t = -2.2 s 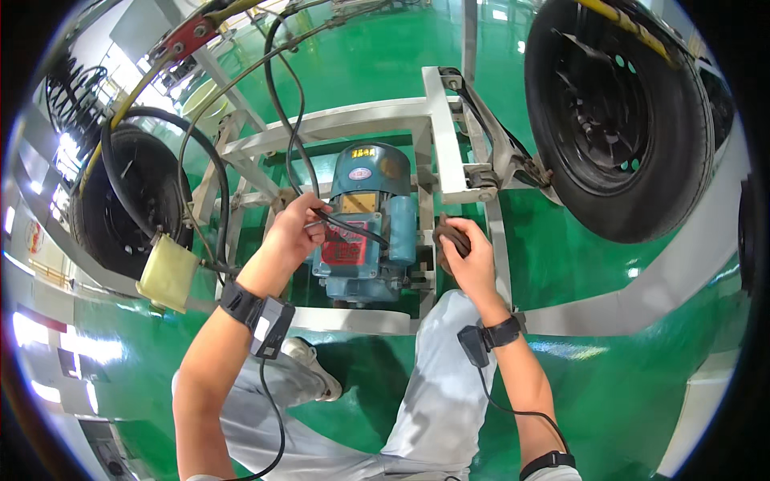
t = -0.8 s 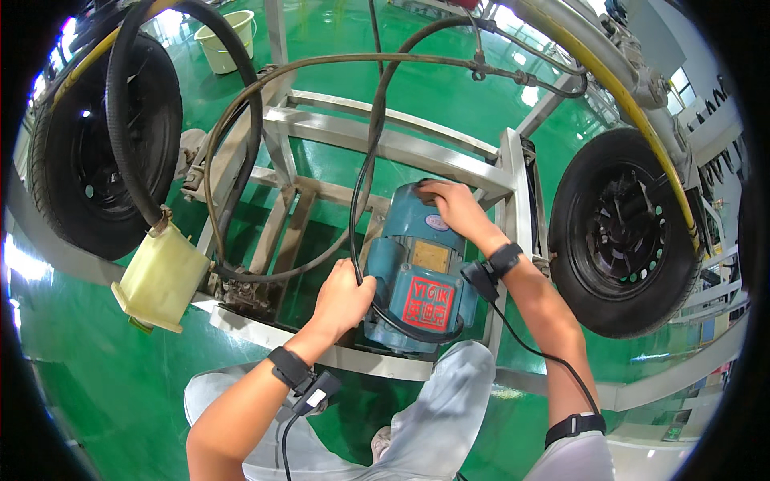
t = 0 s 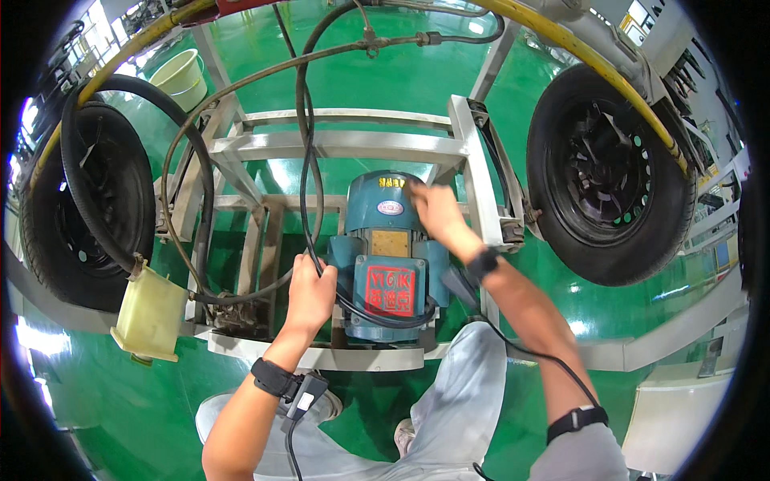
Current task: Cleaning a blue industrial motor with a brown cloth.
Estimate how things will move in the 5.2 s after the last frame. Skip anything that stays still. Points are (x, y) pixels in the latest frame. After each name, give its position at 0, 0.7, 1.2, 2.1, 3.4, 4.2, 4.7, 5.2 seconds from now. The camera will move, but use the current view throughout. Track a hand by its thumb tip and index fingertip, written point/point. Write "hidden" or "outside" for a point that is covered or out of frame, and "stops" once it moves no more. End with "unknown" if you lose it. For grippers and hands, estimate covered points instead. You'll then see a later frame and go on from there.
brown cloth: (411, 190) (416, 188) (420, 197) (403, 221) (425, 194) (420, 212) (423, 203) (424, 204)
black power cable: (316, 262) (320, 257) (337, 237) (331, 241) (314, 236) (319, 240) stops
left hand: (326, 264)/(320, 266) (330, 259)/(324, 256) (351, 241)/(332, 225) (345, 242)/(326, 227) (328, 240)/(322, 221) (334, 246)/(325, 225) stops
right hand: (417, 195)/(410, 185) (421, 195)/(416, 185) (427, 198)/(419, 187) (405, 223)/(409, 214) (423, 192)/(424, 184) (428, 228)/(425, 205) (432, 213)/(422, 195) (436, 214)/(426, 195)

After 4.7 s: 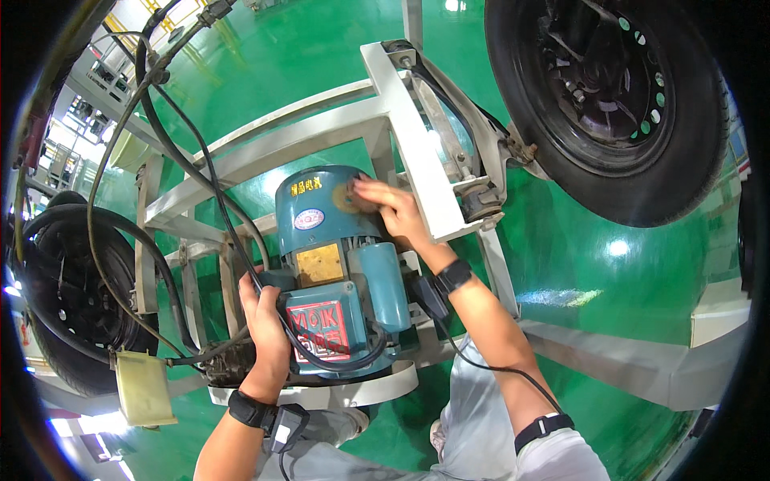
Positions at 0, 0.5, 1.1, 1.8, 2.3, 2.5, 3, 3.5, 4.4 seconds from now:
brown cloth: (362, 194) (368, 191) (374, 212) (369, 219) (365, 224) (376, 216) (378, 242) (369, 204) (377, 204)
right hand: (380, 200)/(355, 185) (389, 198)/(366, 180) (384, 227)/(360, 213) (384, 239)/(356, 215) (381, 244)/(360, 221) (402, 222)/(373, 208) (405, 250)/(371, 234) (392, 214)/(364, 196) (378, 220)/(367, 191)

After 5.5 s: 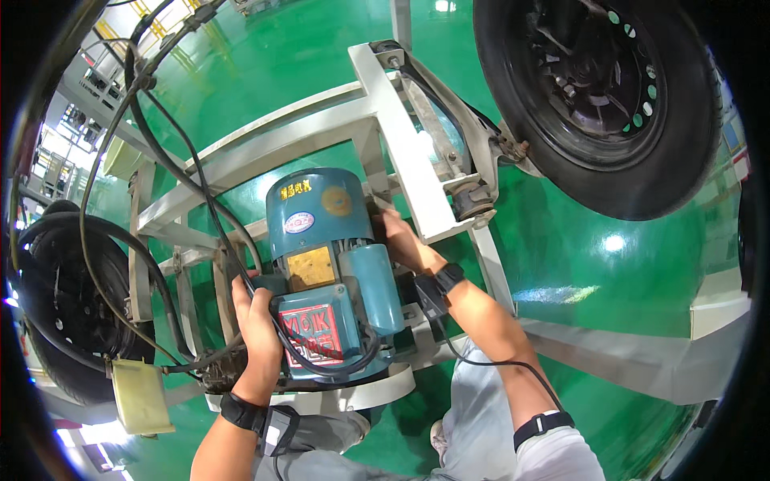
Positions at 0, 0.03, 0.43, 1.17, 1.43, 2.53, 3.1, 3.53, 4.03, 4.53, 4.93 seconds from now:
brown cloth: (379, 219) (378, 220) (375, 158) (381, 186) (384, 175) (384, 185) (379, 162) (384, 187) (391, 199) (392, 205) (395, 183)
right hand: (374, 218)/(375, 211) (382, 214)/(381, 212) (375, 169)/(376, 157) (393, 185)/(372, 177) (400, 172)/(376, 155) (400, 175)/(391, 150) (397, 167)/(384, 141) (401, 187)/(379, 169) (408, 208)/(390, 187) (407, 208)/(383, 193) (409, 203)/(388, 185)

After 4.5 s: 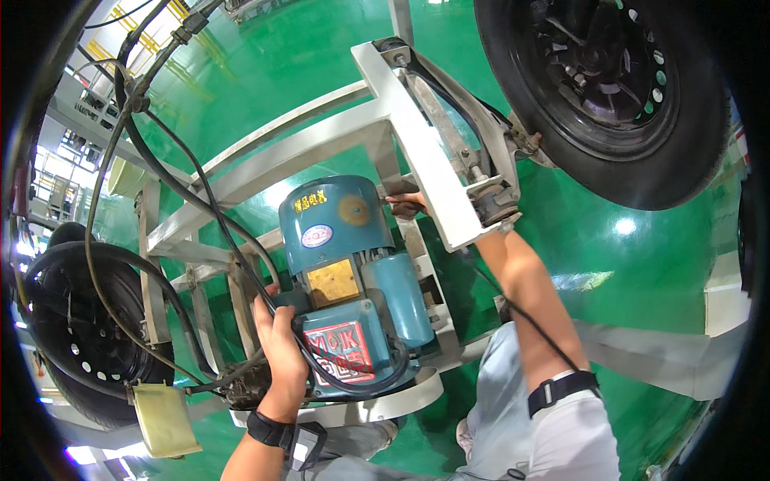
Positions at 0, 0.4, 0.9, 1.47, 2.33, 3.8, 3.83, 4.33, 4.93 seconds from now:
brown cloth: (404, 207) (407, 185) (409, 188) (412, 190) (419, 242) (401, 241) (402, 240) (428, 253) (465, 273)
black power cable: (267, 302) (269, 300) (270, 294) (271, 297) (277, 287) (285, 303) (285, 303) (296, 313) (298, 352)
left hand: (286, 303)/(280, 281) (283, 304)/(280, 286) (283, 304)/(280, 286) (286, 302)/(282, 284) (288, 302)/(284, 283) (273, 296)/(272, 279) (271, 294)/(270, 277) (262, 280)/(266, 273) (249, 257)/(258, 265)
right hand: (419, 209)/(394, 195) (421, 204)/(400, 188) (428, 222)/(408, 206) (426, 204)/(407, 187) (441, 232)/(421, 225) (434, 242)/(403, 231) (435, 244)/(402, 231) (437, 266)/(422, 240) (472, 279)/(461, 262)

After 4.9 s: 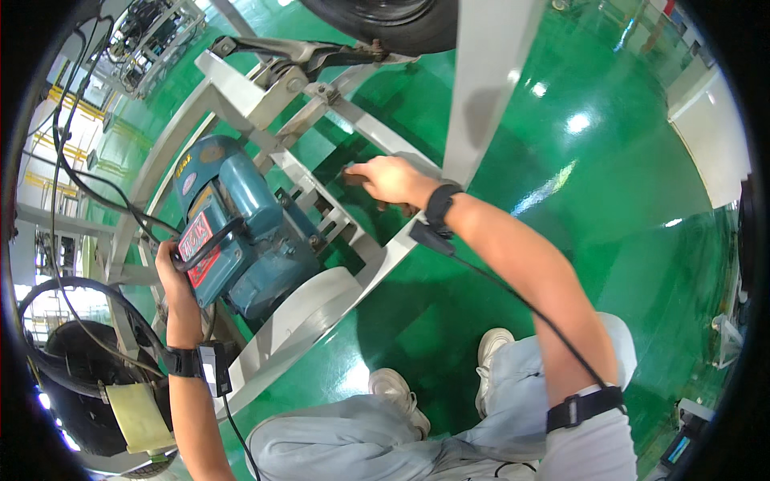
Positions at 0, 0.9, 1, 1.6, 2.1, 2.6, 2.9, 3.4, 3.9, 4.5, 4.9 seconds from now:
brown cloth: (357, 179) (349, 189) (346, 178) (334, 193) (321, 178) (389, 238) (433, 224) (406, 233) (230, 325) (227, 319) (232, 324)
black power cable: (156, 239) (167, 228) (166, 231) (162, 234) (163, 236) (171, 235) (169, 237) (126, 237) stops
left hand: (168, 239)/(177, 243) (168, 243)/(179, 243) (168, 246)/(179, 245) (173, 255)/(175, 244) (162, 241)/(177, 237) (177, 238)/(186, 245) (187, 226)/(197, 230) (151, 260)/(161, 249) (211, 343)/(196, 303) (209, 340)/(192, 326) (228, 325)/(203, 304)
right hand: (366, 181)/(349, 173) (357, 185)/(339, 186) (354, 176)/(337, 174) (349, 201)/(327, 195) (334, 179)/(315, 177) (405, 234)/(386, 242) (423, 213)/(395, 206) (390, 219)/(375, 203) (205, 313)/(205, 301) (204, 313)/(202, 296) (194, 305)/(198, 301)

